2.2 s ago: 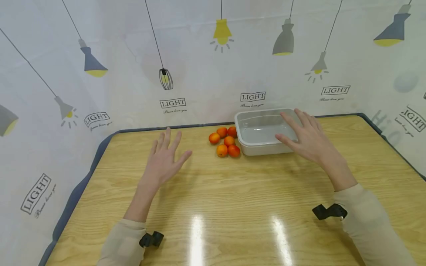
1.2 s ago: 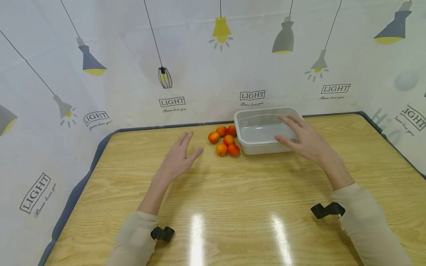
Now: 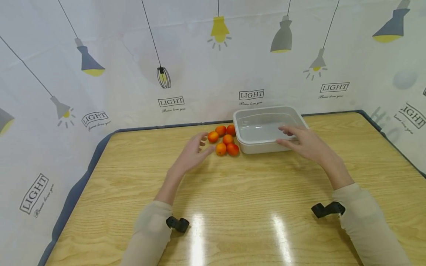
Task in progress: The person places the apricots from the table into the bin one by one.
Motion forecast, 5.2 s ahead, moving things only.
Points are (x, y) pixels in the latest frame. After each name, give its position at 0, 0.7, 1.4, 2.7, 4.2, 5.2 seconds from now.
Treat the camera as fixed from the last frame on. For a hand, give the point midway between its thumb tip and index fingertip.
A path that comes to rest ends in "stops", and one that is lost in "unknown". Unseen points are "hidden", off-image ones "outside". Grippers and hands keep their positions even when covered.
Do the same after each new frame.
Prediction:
orange-red apricot: (221, 149) (221, 149) (221, 149) (220, 145) (237, 128) (284, 132)
left hand: (213, 139) (220, 142) (224, 146) (222, 142) (237, 128) (244, 131)

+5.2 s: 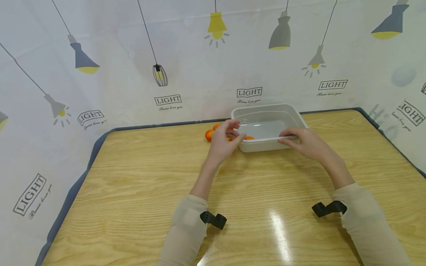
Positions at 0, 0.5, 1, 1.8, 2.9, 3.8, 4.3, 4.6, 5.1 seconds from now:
orange-red apricot: (229, 148) (229, 148) (229, 148) (229, 148) (229, 148) (227, 147) (226, 136) (228, 131) (236, 127)
left hand: (242, 129) (239, 128) (232, 129) (226, 134) (232, 145) (230, 144) (229, 135) (231, 129) (238, 126)

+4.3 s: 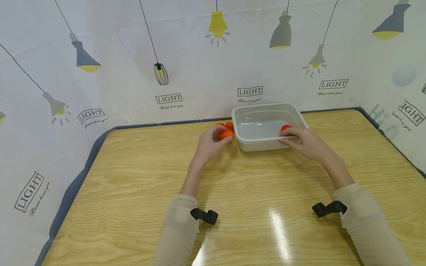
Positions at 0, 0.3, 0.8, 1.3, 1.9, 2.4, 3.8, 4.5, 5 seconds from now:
orange-red apricot: (227, 135) (229, 130) (237, 126) (245, 129) (253, 126) stops
left hand: (229, 134) (231, 128) (239, 125) (245, 127) (247, 130) (243, 127) (229, 131) (230, 138) (230, 141)

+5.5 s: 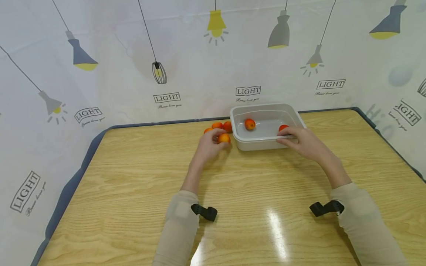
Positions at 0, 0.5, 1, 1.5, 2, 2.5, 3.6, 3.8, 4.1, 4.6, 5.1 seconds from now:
orange-red apricot: (224, 139) (224, 131) (229, 127) (234, 125) (245, 128) (276, 133) stops
left hand: (227, 137) (226, 130) (231, 126) (237, 124) (245, 127) (247, 127) (235, 123) (229, 119) (224, 117) (217, 116) (215, 120)

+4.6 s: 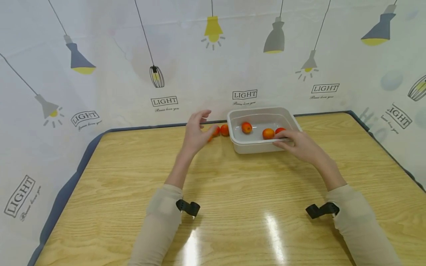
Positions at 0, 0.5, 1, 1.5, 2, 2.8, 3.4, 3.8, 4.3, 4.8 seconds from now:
orange-red apricot: (206, 136) (206, 136) (206, 136) (206, 136) (206, 136) (208, 134) (214, 128) (222, 126) (230, 126) (237, 128)
left hand: (215, 119) (212, 123) (210, 127) (210, 132) (210, 135) (211, 132) (217, 127) (223, 124) (231, 124) (238, 128)

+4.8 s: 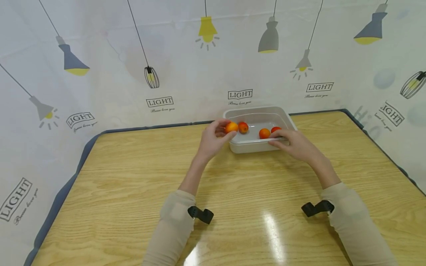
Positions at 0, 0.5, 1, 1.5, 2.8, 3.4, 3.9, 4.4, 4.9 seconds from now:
orange-red apricot: (232, 128) (259, 138) stops
orange-red apricot: (211, 130) (211, 130) (211, 130) (211, 130) (211, 130) (210, 130) (210, 131) (210, 128) (215, 122)
left hand: (233, 128) (233, 127) (230, 123) (223, 121) (212, 125) (214, 129) (213, 131) (213, 127) (218, 120)

